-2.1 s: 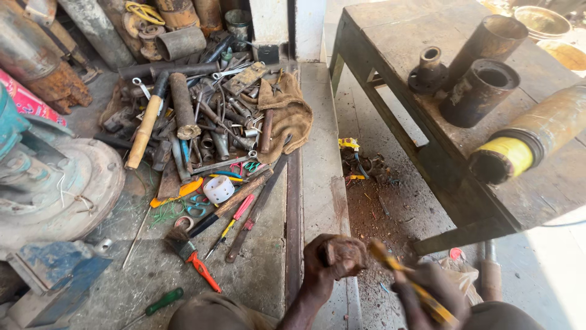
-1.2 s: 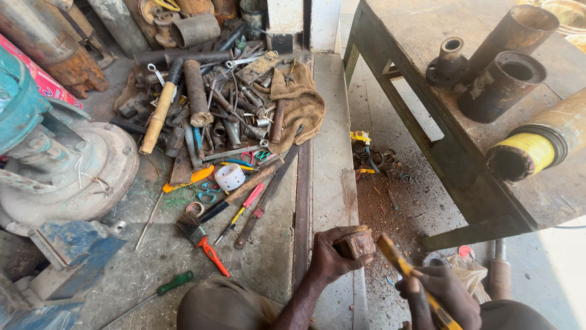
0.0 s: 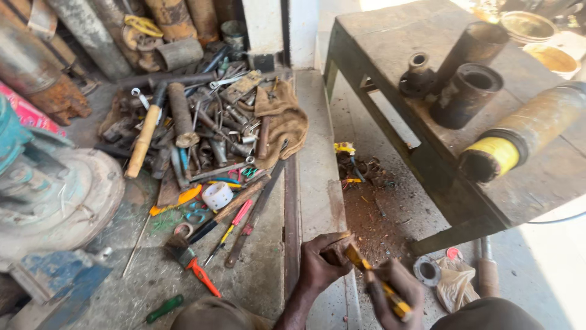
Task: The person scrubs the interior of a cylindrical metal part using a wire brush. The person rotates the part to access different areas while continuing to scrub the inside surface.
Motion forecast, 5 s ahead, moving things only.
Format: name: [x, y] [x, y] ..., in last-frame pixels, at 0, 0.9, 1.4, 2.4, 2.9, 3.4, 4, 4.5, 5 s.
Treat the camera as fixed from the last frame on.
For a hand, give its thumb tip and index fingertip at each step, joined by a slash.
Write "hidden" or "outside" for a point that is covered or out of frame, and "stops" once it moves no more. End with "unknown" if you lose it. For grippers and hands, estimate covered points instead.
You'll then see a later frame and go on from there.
yellow-handled wire brush: [377, 280] [381, 283] [380, 282] [407, 287] [388, 280] [376, 275] [388, 281] [369, 277] [366, 276]
left hand: [353, 260]/[344, 235] [354, 262]/[345, 235] [352, 261]/[345, 235] [358, 270]/[347, 242] [359, 270]/[353, 248] [357, 272]/[353, 256] [358, 271]/[354, 245] [356, 276]/[355, 253] [349, 272]/[348, 250]
right hand: [385, 281]/[389, 278] [378, 278]/[382, 287] [384, 275]/[388, 287] [393, 275]/[393, 284] [380, 269]/[384, 277] [371, 273]/[378, 280] [378, 271]/[383, 277] [367, 281]/[372, 285] [368, 277]/[372, 280]

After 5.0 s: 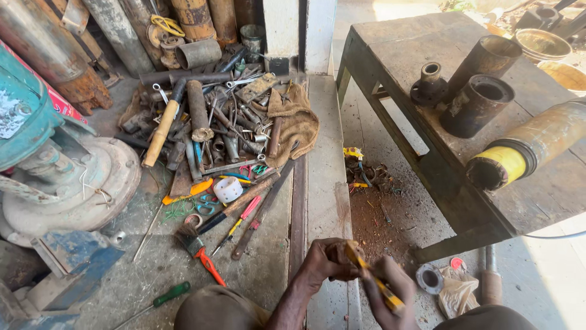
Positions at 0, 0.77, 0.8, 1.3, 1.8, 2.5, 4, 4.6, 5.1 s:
yellow-handled wire brush: [373, 277] [393, 277] [392, 281] [396, 284] [401, 287] [381, 283] [387, 275] [413, 270] [425, 289]
left hand: [355, 272]/[355, 252] [360, 273]/[355, 245] [359, 272]/[355, 246] [358, 273]/[353, 244] [357, 269]/[350, 239] [355, 267]/[349, 238] [353, 269]/[347, 243] [338, 261]/[343, 236] [326, 248]/[337, 226]
right hand: [375, 278]/[379, 282] [390, 270]/[391, 276] [384, 274]/[387, 279] [381, 274]/[387, 282] [390, 278]/[393, 284] [376, 279]/[382, 285] [383, 274]/[385, 277] [422, 265]/[412, 266] [438, 292]/[424, 282]

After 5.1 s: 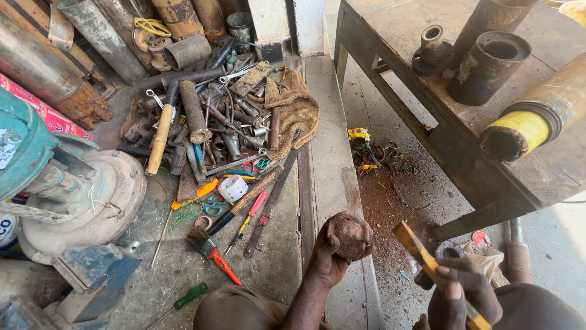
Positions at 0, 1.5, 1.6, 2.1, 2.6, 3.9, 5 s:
rusty flanged cylindrical metal part: [348, 235] [328, 234] [330, 233] [328, 233] [321, 233] [317, 214] [333, 250]
yellow-handled wire brush: [440, 275] [370, 269] [396, 275] [385, 275] [419, 253] [420, 239] [380, 275]
left hand: [334, 238]/[346, 213] [309, 226]/[327, 216] [308, 226]/[327, 215] [304, 227]/[321, 214] [331, 238]/[324, 212] [323, 221]/[300, 201] [308, 238]/[329, 231]
right hand: [454, 278]/[439, 268] [369, 274]/[369, 276] [378, 267]/[374, 271] [381, 271]/[380, 275] [433, 243]/[420, 248] [443, 234]/[424, 234] [375, 273]/[368, 268]

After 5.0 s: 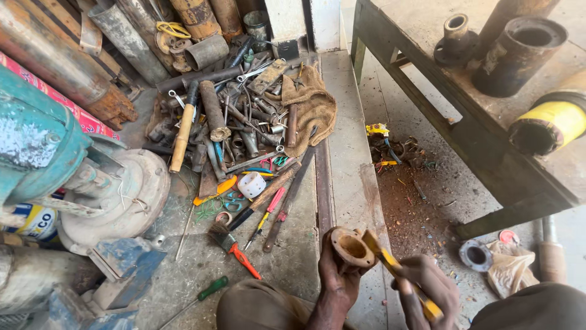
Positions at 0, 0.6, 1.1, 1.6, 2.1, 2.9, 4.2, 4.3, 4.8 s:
rusty flanged cylindrical metal part: [353, 249] [357, 253] [366, 256] [367, 252] [361, 257] [365, 251] [368, 250] stops
yellow-handled wire brush: [401, 275] [406, 274] [411, 275] [406, 270] [388, 268] [402, 264] [417, 261] [408, 258] [415, 261]
left hand: [327, 236]/[348, 230] [327, 236]/[357, 232] [334, 236]/[359, 232] [337, 237]/[374, 241] [337, 240]/[372, 249] [341, 238]/[368, 242] [359, 248]/[358, 227] [360, 251]/[360, 228] [354, 244]/[368, 228]
right hand: [396, 273]/[389, 268] [401, 274]/[393, 268] [405, 274]/[399, 271] [405, 271]/[397, 268] [393, 270]/[388, 268] [409, 263]/[401, 260] [413, 259]/[408, 259] stops

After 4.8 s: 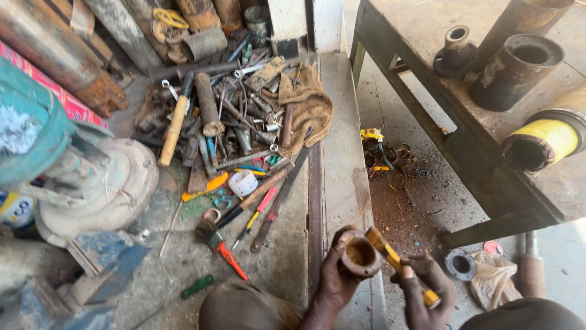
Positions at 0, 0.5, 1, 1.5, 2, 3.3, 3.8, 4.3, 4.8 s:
rusty flanged cylindrical metal part: [359, 254] [358, 253] [358, 253] [354, 253] [358, 252] [350, 257] [350, 258] [350, 262] [356, 260]
yellow-handled wire brush: [402, 267] [404, 270] [389, 269] [382, 269] [401, 262] [410, 270] [385, 275] stops
left hand: [343, 247]/[357, 231] [330, 238]/[365, 245] [334, 238]/[361, 244] [330, 238]/[361, 243] [334, 241]/[361, 242] [324, 239]/[353, 239] [323, 239]/[361, 249] [325, 242]/[366, 257] [328, 238]/[369, 258]
right hand: [400, 269]/[395, 266] [402, 266]/[398, 271] [394, 270]/[392, 272] [392, 270]/[393, 273] [402, 263]/[401, 270] [414, 266]/[409, 274] [387, 273]/[389, 278] [383, 283]/[386, 285] [387, 283]/[386, 278]

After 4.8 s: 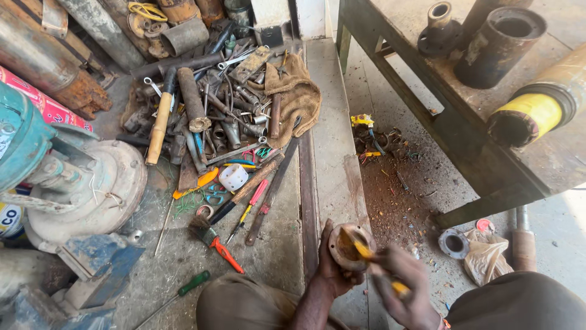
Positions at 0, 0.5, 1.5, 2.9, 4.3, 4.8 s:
yellow-handled wire brush: [375, 262] [390, 271] [418, 268] [364, 264] [366, 262] [382, 263]
left hand: [322, 227]/[364, 244] [322, 224]/[358, 240] [323, 226]/[352, 225] [323, 232]/[345, 228] [320, 233]/[342, 227] [318, 235]/[339, 227]
right hand: [379, 268]/[378, 263] [379, 271]/[379, 269] [415, 269]/[417, 258] [368, 265]/[372, 264] [370, 263]/[371, 265] [372, 263]/[373, 265]

